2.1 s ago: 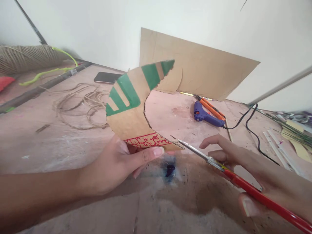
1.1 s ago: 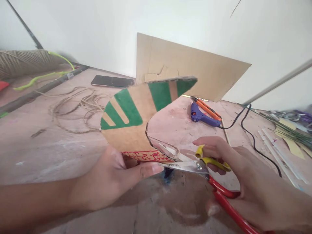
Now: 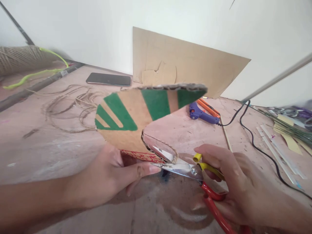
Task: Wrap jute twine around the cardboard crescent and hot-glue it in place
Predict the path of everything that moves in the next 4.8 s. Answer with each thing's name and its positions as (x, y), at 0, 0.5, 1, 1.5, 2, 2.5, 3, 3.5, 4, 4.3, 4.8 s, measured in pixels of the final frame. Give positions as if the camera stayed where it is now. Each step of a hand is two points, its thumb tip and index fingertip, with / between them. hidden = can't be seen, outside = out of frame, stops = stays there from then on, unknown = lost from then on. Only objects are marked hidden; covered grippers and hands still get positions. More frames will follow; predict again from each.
twine-covered cardboard crescent: (124, 133) (140, 143) (157, 188) (165, 184) (172, 159) (178, 166) (175, 171) (176, 169) (171, 171) (170, 172) (166, 163)
red and yellow scissors: (202, 177) (199, 147) (198, 133) stops
left hand: (167, 174)/(155, 169) (158, 160)/(158, 161) (153, 179)/(168, 167) (166, 209)/(160, 172) (163, 168)/(136, 169) (174, 157)/(146, 166) (171, 162)/(143, 166) (168, 159)/(142, 165) (166, 161)/(141, 166) (167, 164)/(141, 166) (165, 153)/(138, 160)

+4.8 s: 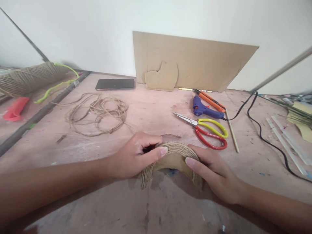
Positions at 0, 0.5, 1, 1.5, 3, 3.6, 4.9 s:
twine-covered cardboard crescent: (172, 157) (157, 161) (159, 156) (164, 150) (159, 168) (163, 145) (165, 162)
loose jute twine: (99, 114) (99, 114) (99, 114) (99, 114) (99, 114) (97, 119) (100, 102)
left hand: (170, 148)/(148, 155) (149, 164)/(124, 193) (149, 178)/(123, 199) (148, 168)/(124, 189) (150, 142)/(144, 147) (140, 149)/(148, 159) (107, 97)/(101, 91)
right hand: (182, 156)/(190, 170) (166, 154)/(177, 169) (169, 152)/(175, 167) (173, 150)/(177, 161) (168, 194)/(163, 204) (178, 159)/(166, 169) outside/(171, 221)

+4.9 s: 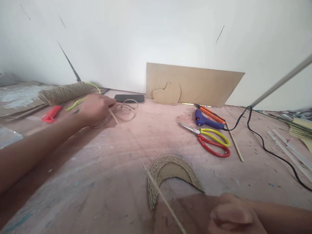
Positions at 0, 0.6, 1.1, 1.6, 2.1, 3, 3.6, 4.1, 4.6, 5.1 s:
twine-covered cardboard crescent: (171, 168) (167, 170) (169, 169) (175, 172) (175, 171) (176, 168) (179, 174) stops
blue hot glue gun: (206, 121) (206, 121) (206, 121) (203, 120) (208, 118) (221, 161) (222, 189) (220, 186) stops
loose jute twine: (117, 112) (106, 115) (105, 114) (101, 115) (100, 114) (113, 117) (122, 122) (122, 125) stops
left hand: (123, 108)/(118, 104) (159, 150)/(175, 138) (165, 175)/(161, 171) (166, 185)/(158, 182) (168, 188)/(158, 180) (170, 177)/(164, 167) (168, 188)/(179, 164) (168, 192)/(180, 165) stops
right hand: outside/(178, 231) (180, 166)/(183, 178) (182, 173)/(171, 171) (200, 121)/(203, 116) (204, 120)/(208, 115) (211, 163)/(206, 160) (209, 195)/(208, 187) (209, 193)/(208, 184) (206, 196)/(207, 187) (208, 194)/(207, 185)

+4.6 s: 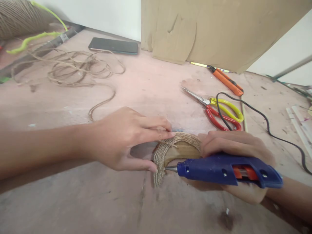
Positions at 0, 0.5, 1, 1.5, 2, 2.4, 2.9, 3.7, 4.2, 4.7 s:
blue hot glue gun: (227, 170) (224, 169) (220, 161) (218, 153) (223, 165) (222, 164) (221, 158) (223, 149) (229, 149) (235, 150)
loose jute twine: (77, 69) (77, 69) (76, 68) (77, 68) (76, 68) (76, 69) (77, 68) (72, 68) (71, 68) (71, 65)
right hand: (205, 175)/(207, 166) (206, 172)/(207, 164) (203, 161)/(210, 159) (205, 151)/(210, 155) (202, 163)/(212, 161) (202, 163)/(210, 160) (204, 157)/(211, 157) (208, 152)/(212, 152) (214, 150)/(221, 151) (220, 150)/(221, 149)

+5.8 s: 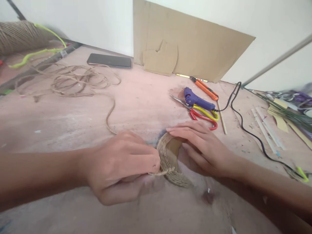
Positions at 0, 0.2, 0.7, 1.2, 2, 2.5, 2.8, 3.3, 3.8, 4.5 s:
twine-covered cardboard crescent: (168, 155) (166, 149) (168, 148) (169, 148) (169, 149) (169, 149) (170, 150) (169, 150) (169, 157) (169, 157)
loose jute twine: (78, 81) (80, 82) (86, 83) (92, 84) stops
left hand: (148, 170)/(141, 186) (157, 164)/(150, 178) (175, 164)/(167, 167) (171, 158)/(161, 166) (170, 159)/(157, 169) (170, 158)/(162, 167) (170, 158)/(162, 166) (170, 159)/(161, 167) (166, 155)/(162, 161) (162, 152)/(160, 162)
right hand: (186, 142)/(172, 136) (186, 155)/(177, 149) (189, 160)/(191, 167) (189, 171)/(189, 170) (185, 173)/(185, 171) (186, 173)/(185, 167) (185, 172)/(184, 169) (185, 171)/(187, 170) (189, 171)/(182, 169) (190, 175)/(177, 167)

